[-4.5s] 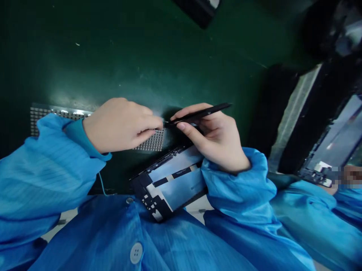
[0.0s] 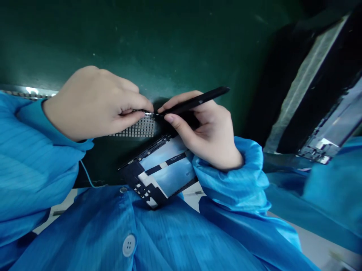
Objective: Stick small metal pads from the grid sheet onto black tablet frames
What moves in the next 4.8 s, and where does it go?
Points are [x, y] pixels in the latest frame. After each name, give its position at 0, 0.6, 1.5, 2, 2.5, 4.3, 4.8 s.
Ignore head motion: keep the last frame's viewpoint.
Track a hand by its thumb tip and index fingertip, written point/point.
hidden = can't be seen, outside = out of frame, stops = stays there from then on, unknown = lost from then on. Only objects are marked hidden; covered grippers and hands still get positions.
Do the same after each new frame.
black tweezers: [192, 102] [259, 118] [191, 101] [190, 100] [262, 170] hidden hidden
black tablet frame: [169, 162] [169, 162] [169, 162] [169, 162] [190, 157] hidden hidden
left hand: [141, 107]/[147, 109] [144, 108]/[148, 109] [143, 108]/[148, 111] [145, 106]/[146, 109] [159, 173]/[150, 134] [124, 106]/[118, 79] outside
right hand: [164, 115]/[162, 110] [219, 115]/[222, 111] [161, 117]/[158, 113] [162, 115]/[161, 114] [237, 169]/[242, 164] unknown

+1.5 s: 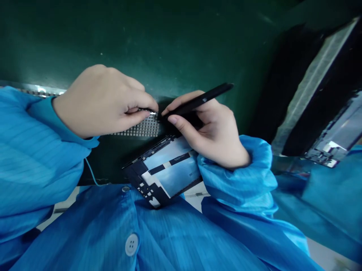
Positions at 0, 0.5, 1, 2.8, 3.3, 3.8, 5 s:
black tweezers: [197, 102] [195, 100] [267, 172] hidden hidden outside hidden
black tablet frame: [173, 162] [173, 162] [194, 157] hidden hidden hidden hidden
black tablet frame: hidden hidden hidden hidden hidden [206, 172] [183, 160]
left hand: [147, 108]/[151, 111] [149, 106]/[150, 109] [162, 173]/[153, 134] [130, 105]/[124, 79] outside [202, 153]/[187, 141] [140, 115]/[137, 110]
right hand: [166, 117]/[163, 113] [167, 115]/[166, 114] [241, 171]/[246, 165] unknown

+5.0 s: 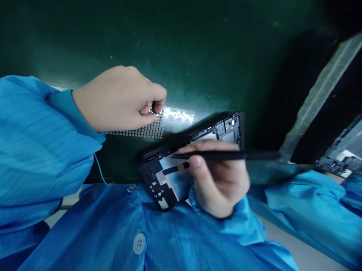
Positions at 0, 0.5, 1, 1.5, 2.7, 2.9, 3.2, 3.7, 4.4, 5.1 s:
black tweezers: hidden [204, 167] [203, 119] [221, 163] [233, 120] [269, 149] [262, 145] [201, 129] [280, 137] [201, 136]
left hand: [148, 115]/[145, 110] [152, 113]/[147, 110] [152, 112]/[148, 115] [154, 111]/[149, 113] [160, 111]/[149, 115] [160, 111]/[148, 114] [163, 112]/[149, 113] [162, 111]/[151, 113] [181, 114]/[150, 112] [149, 114]/[145, 110]

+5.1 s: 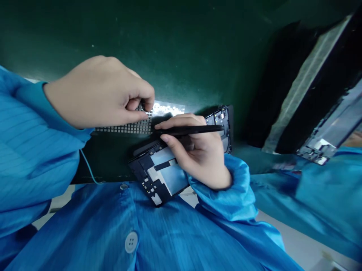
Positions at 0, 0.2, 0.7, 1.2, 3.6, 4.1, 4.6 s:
black tweezers: [189, 130] [190, 129] [286, 153] [264, 176] hidden [197, 90] [195, 87]
black tablet frame: [180, 158] [180, 158] [185, 154] [194, 153] hidden hidden hidden
black tablet frame: hidden hidden hidden hidden [198, 177] [175, 165] [175, 165]
left hand: [139, 110]/[134, 106] [140, 108]/[132, 108] [176, 144]/[150, 129] [177, 172]/[166, 132] [191, 174]/[189, 159] [143, 106]/[140, 113] [141, 105]/[141, 110]
right hand: [164, 136]/[161, 130] [159, 133]/[156, 128] [264, 149]/[260, 146] [238, 168]/[242, 165] unknown

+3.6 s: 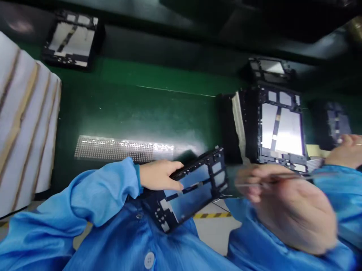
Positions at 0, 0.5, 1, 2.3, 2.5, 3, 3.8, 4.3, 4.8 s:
black tweezers: hidden [171, 135] [169, 135] [165, 135] [167, 133] [186, 163] [166, 135] [175, 134] [208, 160]
black tablet frame: [188, 189] [173, 183] stops
left hand: [184, 188]/[183, 178] [147, 146]/[147, 150] [146, 146]/[147, 148] [146, 145]/[148, 148] [147, 145]/[148, 149] [146, 144]/[149, 146] [148, 143]/[149, 147] [149, 143]/[149, 146] [151, 143]/[149, 145]

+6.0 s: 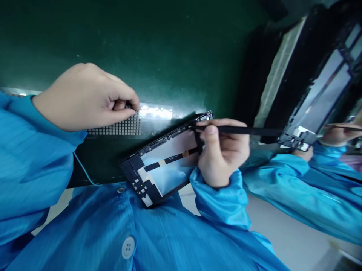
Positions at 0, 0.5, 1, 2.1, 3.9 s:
black tweezers: [236, 130] [229, 137] [169, 95] [248, 174] hidden
black tablet frame: [170, 159] [170, 159] [170, 159] [187, 159] hidden
left hand: [136, 105]/[134, 110] [138, 106]/[134, 109] [136, 106]/[134, 112] [167, 172]/[149, 136] [142, 58]/[139, 52]
right hand: [210, 123]/[213, 121] [197, 132]/[202, 126] [140, 114]/[141, 109] [222, 167]/[227, 166] outside

